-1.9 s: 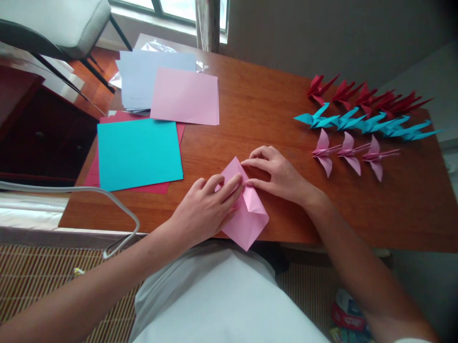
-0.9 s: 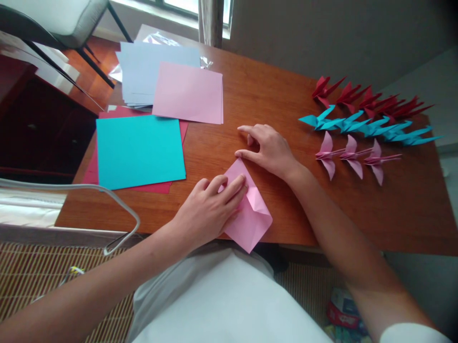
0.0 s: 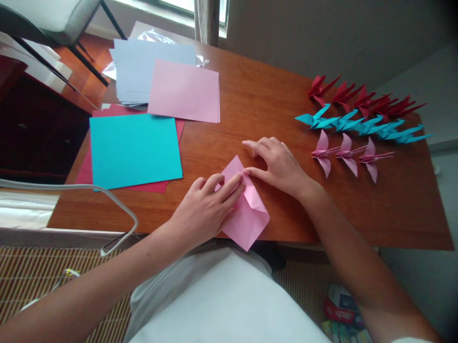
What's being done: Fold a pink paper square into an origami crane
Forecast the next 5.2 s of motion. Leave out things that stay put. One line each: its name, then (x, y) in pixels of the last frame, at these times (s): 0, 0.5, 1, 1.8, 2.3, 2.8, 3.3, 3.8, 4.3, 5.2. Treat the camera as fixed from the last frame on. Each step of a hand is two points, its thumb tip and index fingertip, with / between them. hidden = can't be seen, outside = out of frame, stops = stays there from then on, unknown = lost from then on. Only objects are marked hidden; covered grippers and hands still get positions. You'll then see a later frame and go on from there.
pink origami paper square: (243, 202) (242, 203) (242, 202) (241, 198) (235, 195) (237, 199) (242, 202) (244, 204) stops
left hand: (235, 205)/(245, 185) (235, 206)/(244, 185) (235, 206)/(245, 185) (226, 200)/(228, 178) (211, 181)/(212, 167) (219, 188)/(215, 176) (231, 201)/(237, 183) (231, 215)/(244, 191) (245, 231)/(245, 195) (235, 224)/(247, 194)
right hand: (244, 169)/(241, 145) (234, 145)/(233, 127) (253, 180)/(250, 154) (268, 180)/(266, 165) (251, 190)/(247, 177) (246, 193)/(244, 176) (249, 196)/(247, 179) (250, 196)/(248, 179) (252, 198)/(249, 182) (252, 202)/(243, 184)

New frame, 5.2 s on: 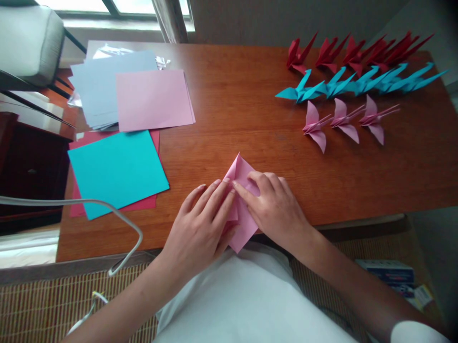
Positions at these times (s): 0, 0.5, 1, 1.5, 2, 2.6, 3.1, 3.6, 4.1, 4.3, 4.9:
right hand: (245, 198)/(233, 182) (245, 197)/(235, 181) (246, 197)/(236, 180) (244, 189)/(231, 170) (237, 177)/(229, 161) (239, 151)/(236, 153) (241, 149)/(237, 152) (230, 170)/(233, 153) (227, 172)/(232, 150) (229, 167)/(233, 150) (235, 150)/(236, 144)

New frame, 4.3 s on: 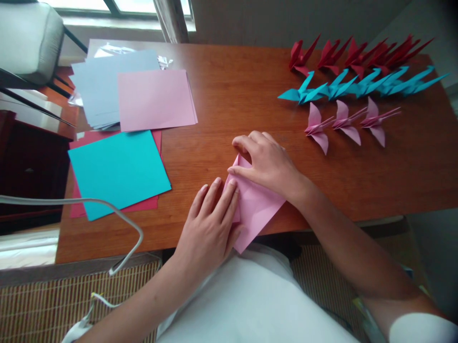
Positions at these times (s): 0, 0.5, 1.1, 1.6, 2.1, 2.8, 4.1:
left hand: (243, 224)/(239, 189) (242, 224)/(240, 191) (243, 224)/(240, 190) (242, 224)/(241, 194) (241, 224)/(241, 193) (241, 224)/(242, 193) (238, 226)/(241, 205)
right hand: (232, 168)/(236, 151) (237, 151)/(239, 145) (231, 165)/(236, 148) (231, 169)/(234, 144) (226, 176)/(226, 143) (232, 163)/(234, 139) (226, 179)/(228, 147)

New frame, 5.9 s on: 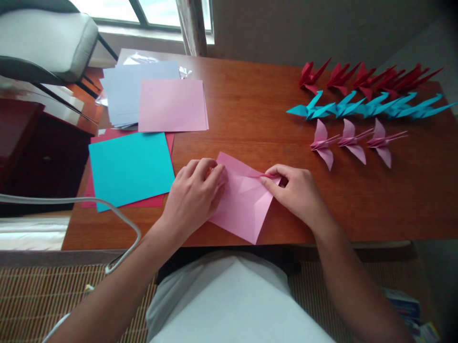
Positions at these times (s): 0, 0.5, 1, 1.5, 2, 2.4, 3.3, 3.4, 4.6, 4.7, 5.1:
left hand: (222, 182)/(225, 171) (225, 184)/(226, 163) (228, 188)/(227, 161) (230, 189)/(226, 162) (229, 189)/(226, 161) (230, 189)/(225, 161) (230, 189)/(224, 160) (230, 189)/(224, 162) (235, 212)/(241, 186) stops
right hand: (262, 179)/(264, 181) (262, 181)/(264, 180) (261, 191)/(255, 181) (259, 202)/(240, 197) (257, 206)/(238, 202) (255, 205)/(241, 198) (254, 205)/(241, 199) (254, 205)/(241, 199) (234, 167)/(234, 166) (231, 164)/(234, 164) (228, 156)/(232, 158)

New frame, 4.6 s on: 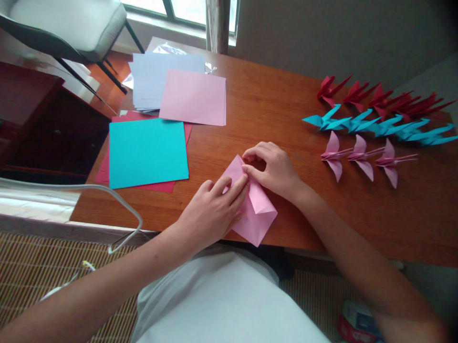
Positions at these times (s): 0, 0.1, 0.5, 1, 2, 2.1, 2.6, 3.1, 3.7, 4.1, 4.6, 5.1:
left hand: (241, 208)/(249, 183) (241, 208)/(249, 184) (241, 208)/(250, 186) (242, 208)/(250, 186) (241, 208)/(249, 185) (241, 208)/(249, 185) (242, 208)/(251, 185) (242, 209)/(250, 186) (240, 207)/(250, 184) (240, 206)/(250, 183) (240, 206)/(249, 183) (225, 192)/(221, 165)
right hand: (245, 165)/(245, 163) (242, 161)/(245, 161) (241, 153)/(244, 156) (241, 149)/(244, 153) (245, 159)/(247, 161) (250, 167)/(253, 166) (255, 179)/(260, 173) (239, 155)/(246, 156) (240, 153)/(247, 154) (253, 178)/(261, 172) (234, 142)/(242, 144) (258, 174)/(260, 160)

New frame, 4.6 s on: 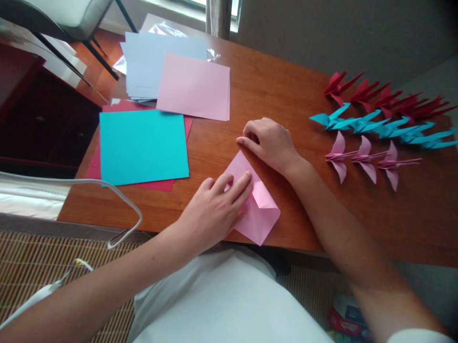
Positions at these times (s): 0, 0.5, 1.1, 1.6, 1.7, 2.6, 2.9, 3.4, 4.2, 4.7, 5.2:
pink origami paper square: (251, 197) (252, 195) (252, 201) (248, 205) stops
left hand: (244, 206)/(253, 183) (228, 192)/(225, 163) (230, 182)/(231, 162) (235, 181)/(234, 168) (235, 186)/(233, 171) (236, 190)/(233, 179) (238, 193)/(240, 172) (236, 210)/(252, 180) (249, 223)/(252, 187) (247, 226)/(250, 188) (250, 227)/(249, 190)
right hand: (238, 139)/(246, 141) (266, 176)/(267, 159) (276, 180)/(274, 168) (252, 193)/(251, 174) (249, 192)/(249, 171) (244, 187)/(249, 163) (245, 187)/(249, 164) (250, 185)/(249, 163) (256, 184)/(248, 162) stops

